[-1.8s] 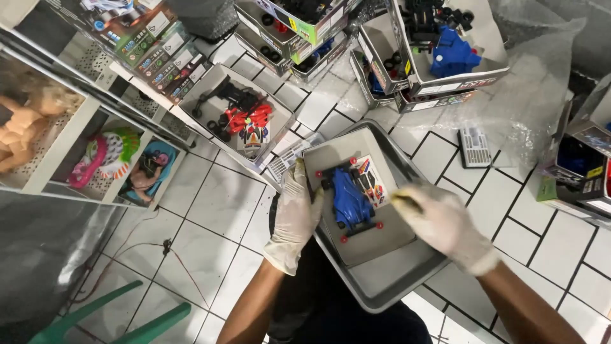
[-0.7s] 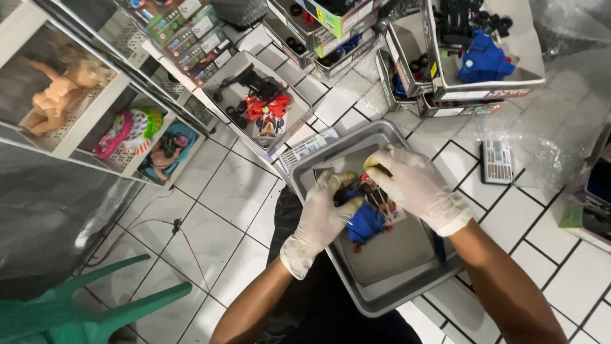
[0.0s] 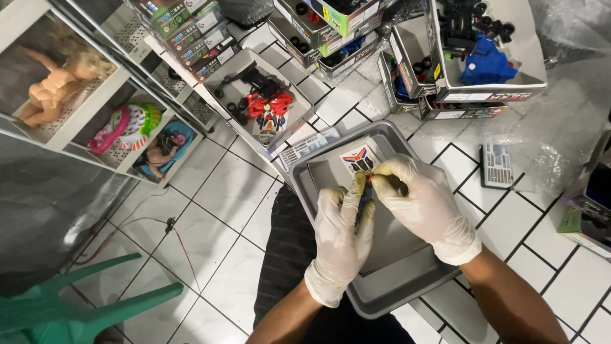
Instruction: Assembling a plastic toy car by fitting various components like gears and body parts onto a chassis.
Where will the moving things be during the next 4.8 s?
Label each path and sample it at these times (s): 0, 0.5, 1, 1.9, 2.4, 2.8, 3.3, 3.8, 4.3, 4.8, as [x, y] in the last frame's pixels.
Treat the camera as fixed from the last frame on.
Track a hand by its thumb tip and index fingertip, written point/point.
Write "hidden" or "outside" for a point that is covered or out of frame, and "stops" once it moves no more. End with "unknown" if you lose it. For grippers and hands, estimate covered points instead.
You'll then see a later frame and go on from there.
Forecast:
blue toy car body shell: [366, 199] [355, 207] [349, 206] [353, 205] [350, 223] [347, 237] [350, 237] [323, 204] [312, 204] [311, 202]
black toy car chassis: [361, 204] [346, 206] [338, 200] [348, 203] [343, 189] [342, 208] [347, 210] [320, 210] [309, 209] [307, 207]
left hand: [369, 202]/[361, 173] [358, 207]/[343, 182] [345, 200]/[333, 178] [357, 215]/[345, 171] [357, 217]/[352, 178] [354, 210]/[341, 170] [362, 213]/[346, 174] [306, 191]/[303, 160] [280, 205]/[275, 182] [284, 196]/[273, 174]
right hand: [375, 172]/[381, 179] [373, 184]/[377, 177] [366, 189]/[370, 190] [373, 187]/[370, 179] [356, 203]/[362, 201] [376, 192]/[378, 187] [359, 199]/[362, 192] [367, 200]/[372, 195] [351, 214]/[356, 207] [360, 211]/[362, 211]

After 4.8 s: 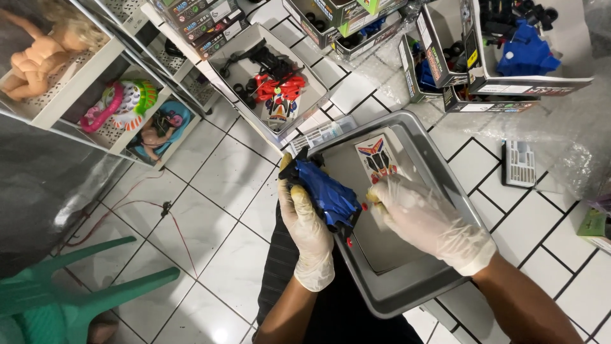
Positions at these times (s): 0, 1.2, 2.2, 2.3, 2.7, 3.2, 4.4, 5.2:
blue toy car body shell: [327, 195] [348, 162] [333, 177] [335, 177] [332, 181] [340, 185] [378, 215] [372, 218]
black toy car chassis: [324, 201] [341, 167] [329, 182] [331, 183] [328, 187] [337, 192] [364, 200] [355, 192]
left hand: [298, 187]/[285, 163] [325, 147]/[303, 119] [302, 164]/[289, 140] [304, 166]/[291, 141] [296, 171]/[298, 146] [304, 173]/[318, 150] [380, 209]/[365, 194] [355, 190]/[348, 196]
right hand: [375, 205]/[376, 205] [399, 202]/[404, 196] [370, 202]/[373, 190] [366, 200]/[369, 191] [377, 201]/[374, 187] [372, 206]/[370, 194] [381, 198]/[376, 185] [389, 194]/[376, 181]

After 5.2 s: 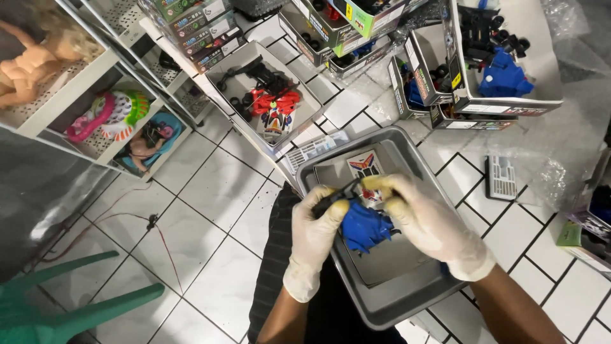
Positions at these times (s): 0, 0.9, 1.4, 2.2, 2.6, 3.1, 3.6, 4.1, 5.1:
blue toy car body shell: [365, 227] [374, 235] stops
black toy car chassis: [348, 203] [380, 249] stops
small black wheel and axle piece: hidden [324, 188] [356, 207] [360, 199] [361, 199] [365, 200] [377, 186] [356, 188] [362, 192]
left hand: [349, 200]/[342, 206] [322, 185]/[333, 175] [374, 212]/[363, 202] [363, 204]/[352, 199] [366, 206]/[354, 200] [367, 205]/[358, 202] [385, 190]/[380, 188] [358, 193]/[369, 177] [374, 201]/[363, 182]
right hand: [381, 204]/[368, 192] [359, 209]/[365, 196] [364, 214]/[367, 191] [366, 202]/[368, 191] [367, 203]/[369, 193] [368, 203]/[371, 197] [388, 185]/[389, 176] [407, 186]/[388, 182] [390, 181]/[378, 181]

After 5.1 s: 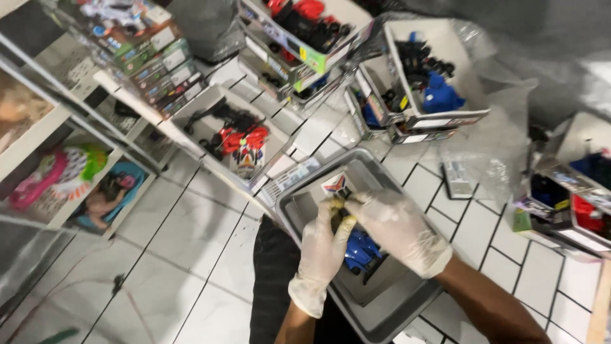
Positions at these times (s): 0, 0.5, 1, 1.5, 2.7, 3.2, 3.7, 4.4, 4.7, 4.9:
small black wheel and axle piece: [341, 212] [348, 224] [328, 245] [333, 211] [331, 218] [331, 217] [333, 217] [337, 213] [333, 218] [325, 210]
left hand: [353, 219]/[340, 202] [365, 225]/[346, 218] [333, 239]/[332, 244] [331, 220]/[332, 204] [338, 218]/[333, 218] [338, 214]/[333, 217] [339, 216]/[336, 217] [341, 218]/[340, 215] [341, 218]/[338, 204] [320, 222]/[322, 202]
right hand: [364, 198]/[353, 199] [372, 213]/[359, 212] [445, 152]/[398, 145] [348, 220]/[343, 198] [340, 221]/[341, 208] [340, 218]/[341, 208] [345, 213]/[346, 204] [349, 211]/[345, 206] [375, 204]/[358, 196] [364, 216]/[354, 202]

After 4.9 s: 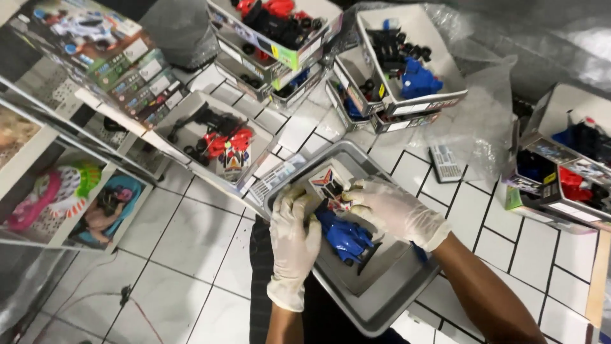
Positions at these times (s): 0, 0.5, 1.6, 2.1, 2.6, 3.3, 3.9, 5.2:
blue toy car body shell: [344, 236] [344, 238] [312, 216] [310, 218] [314, 220] [297, 212] [304, 211] [333, 192]
black toy car chassis: [352, 247] [351, 248] [311, 222] [313, 225] [317, 226] [300, 219] [299, 225] [314, 228]
small black wheel and axle piece: [312, 206] [297, 190] hidden hidden hidden hidden hidden hidden
small black body clip: hidden hidden hidden [353, 208] [357, 210] [359, 221] [361, 251] [361, 251]
left hand: [308, 219]/[308, 199] [316, 224]/[312, 211] [280, 207]/[274, 199] [277, 220]/[272, 207] [278, 219]/[274, 207] [267, 210]/[263, 204] [276, 208]/[278, 196] [301, 211]/[278, 197]
right hand: [353, 209]/[343, 196] [342, 233]/[334, 211] [348, 220]/[356, 187] [349, 217]/[353, 200] [354, 218]/[362, 198] [361, 218]/[357, 212] [332, 240]/[327, 188] [361, 214]/[363, 176]

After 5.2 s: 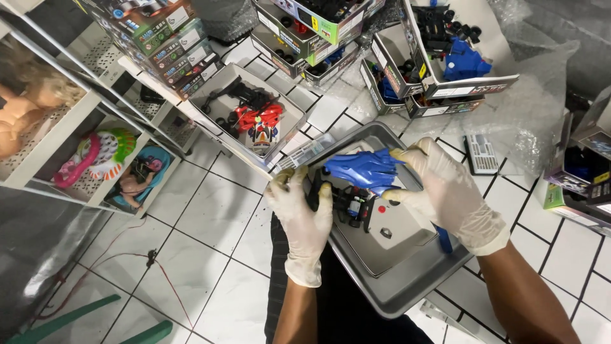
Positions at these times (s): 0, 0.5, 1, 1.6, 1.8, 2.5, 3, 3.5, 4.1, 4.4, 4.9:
blue toy car body shell: [364, 169] [328, 200] [311, 189] [375, 182] [378, 181] [370, 184] [372, 237] stops
black toy car chassis: [343, 203] [350, 208] [350, 208] [350, 208] [341, 202] [330, 189] [319, 191] [341, 211] [346, 210] [345, 215] [351, 223]
left hand: [329, 188]/[307, 171] [348, 202]/[333, 176] [341, 190]/[335, 178] [341, 196]/[325, 171] [327, 196]/[305, 183] [300, 189]/[297, 187] [289, 187]/[288, 187] [331, 195]/[328, 176] [344, 193]/[348, 160] [340, 200]/[345, 165] [335, 208]/[343, 169]
right hand: [388, 196]/[395, 157] [362, 216]/[363, 192] [395, 189]/[401, 184] [374, 215]/[389, 169] [390, 203]/[409, 189] [371, 194]/[376, 181] [368, 198]/[365, 182] [351, 206]/[352, 197] [351, 212]/[350, 203] [351, 214]/[352, 210] [351, 217]/[350, 208]

